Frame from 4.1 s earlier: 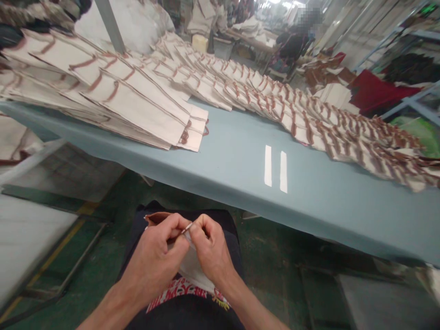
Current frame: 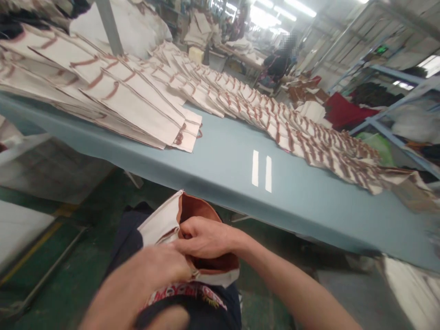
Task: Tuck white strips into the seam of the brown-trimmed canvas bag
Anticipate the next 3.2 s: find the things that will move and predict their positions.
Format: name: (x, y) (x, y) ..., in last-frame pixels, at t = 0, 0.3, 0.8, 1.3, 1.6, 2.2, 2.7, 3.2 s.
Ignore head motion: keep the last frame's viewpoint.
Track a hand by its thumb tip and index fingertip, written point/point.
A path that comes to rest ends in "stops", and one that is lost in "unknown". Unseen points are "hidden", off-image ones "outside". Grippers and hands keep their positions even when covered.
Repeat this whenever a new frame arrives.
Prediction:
brown-trimmed canvas bag: (187, 240) (178, 248) (166, 251) (192, 258) (186, 257) (186, 256) (201, 251) (199, 250)
left hand: (177, 283)/(195, 271) (184, 205)/(194, 212) (161, 210)/(134, 236) unknown
right hand: (161, 256)/(191, 254) (160, 259)/(192, 254) (184, 244)/(198, 238) (195, 244)/(205, 244) (189, 244)/(207, 245) (192, 230)/(205, 232) (201, 223)/(206, 228) (204, 216)/(202, 229)

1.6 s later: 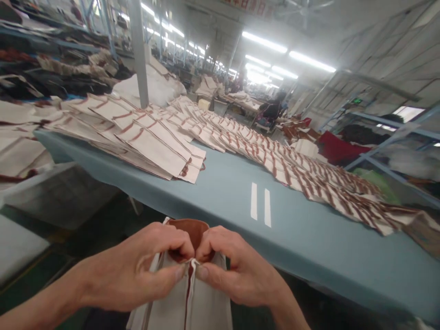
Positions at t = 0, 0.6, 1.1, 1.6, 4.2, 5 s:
brown-trimmed canvas bag: (184, 286) (184, 287) (197, 285) (195, 284) (185, 294) (177, 290)
left hand: (177, 263)/(181, 272) (190, 256)/(179, 271) (191, 250)/(185, 267) (183, 251)/(178, 269) (180, 269)/(170, 288) (183, 276)/(164, 290)
right hand: (188, 271)/(202, 276) (191, 261)/(202, 264) (199, 256)/(203, 261) (202, 248)/(199, 261) (194, 274)/(198, 280) (179, 276)/(203, 290)

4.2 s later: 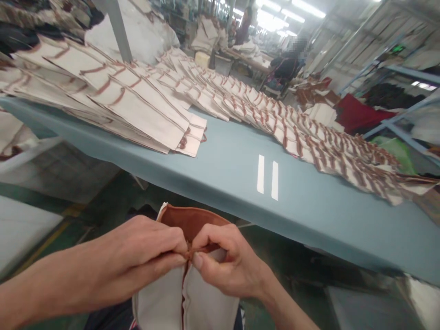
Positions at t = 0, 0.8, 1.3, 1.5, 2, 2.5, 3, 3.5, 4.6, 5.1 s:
brown-trimmed canvas bag: (184, 280) (175, 278) (176, 276) (173, 268) (172, 279) (177, 279) (177, 276) (173, 279) (197, 267) (199, 266)
left hand: (178, 253)/(168, 272) (182, 258)/(161, 275) (182, 247)/(156, 253) (174, 215)/(151, 236) (167, 250)/(170, 256) (172, 244)/(162, 267) (166, 248)/(161, 266) (166, 249)/(155, 271) unknown
right hand: (194, 259)/(199, 265) (170, 274)/(205, 276) (204, 253)/(219, 270) (218, 235)/(225, 254) (210, 224)/(212, 238) (209, 226)/(206, 236) (182, 248)/(183, 255) (193, 249)/(182, 263) (204, 251)/(213, 251) (209, 245)/(212, 248)

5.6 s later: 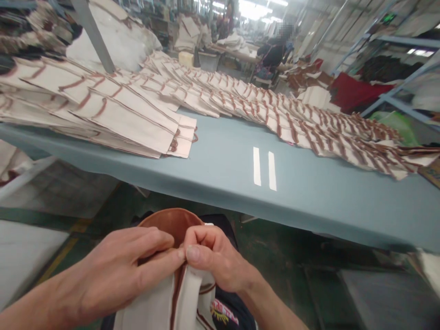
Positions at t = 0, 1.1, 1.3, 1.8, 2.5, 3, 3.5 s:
brown-trimmed canvas bag: (168, 282) (161, 278) (157, 283) (147, 290) (159, 281) (155, 290) (169, 266)
right hand: (176, 267)/(193, 264) (166, 260)/(192, 271) (160, 274)/(183, 280) (147, 277)/(188, 274) (181, 268)/(184, 280) (149, 266)/(198, 268) (203, 230)/(222, 245)

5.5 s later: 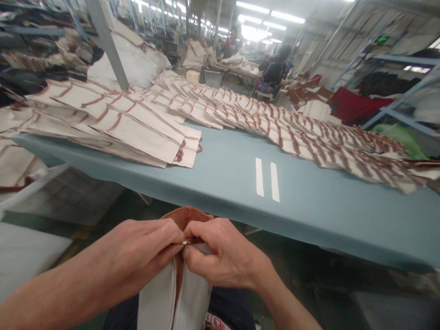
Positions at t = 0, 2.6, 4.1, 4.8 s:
right hand: (188, 253)/(194, 256) (172, 271)/(180, 286) (185, 257)/(186, 274) (188, 254)/(191, 271)

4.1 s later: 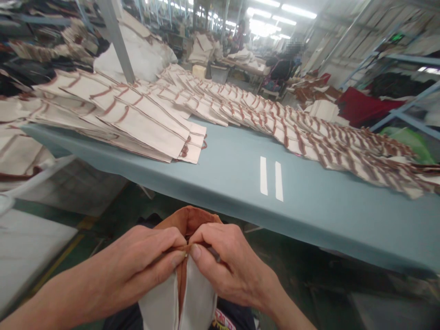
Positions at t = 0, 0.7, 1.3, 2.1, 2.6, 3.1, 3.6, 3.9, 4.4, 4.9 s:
brown-trimmed canvas bag: (180, 277) (184, 277) (185, 275) (182, 276) (182, 268) (185, 270) (185, 270) (185, 269) (187, 276) (192, 274)
right hand: (193, 249)/(193, 265) (196, 246)/(198, 262) (185, 245)/(207, 265) (182, 258)/(193, 269) (202, 261)/(204, 273) (189, 270)/(201, 268) (188, 261)/(200, 265) (188, 256)/(198, 263) (184, 270)/(200, 276) (183, 275)/(200, 271)

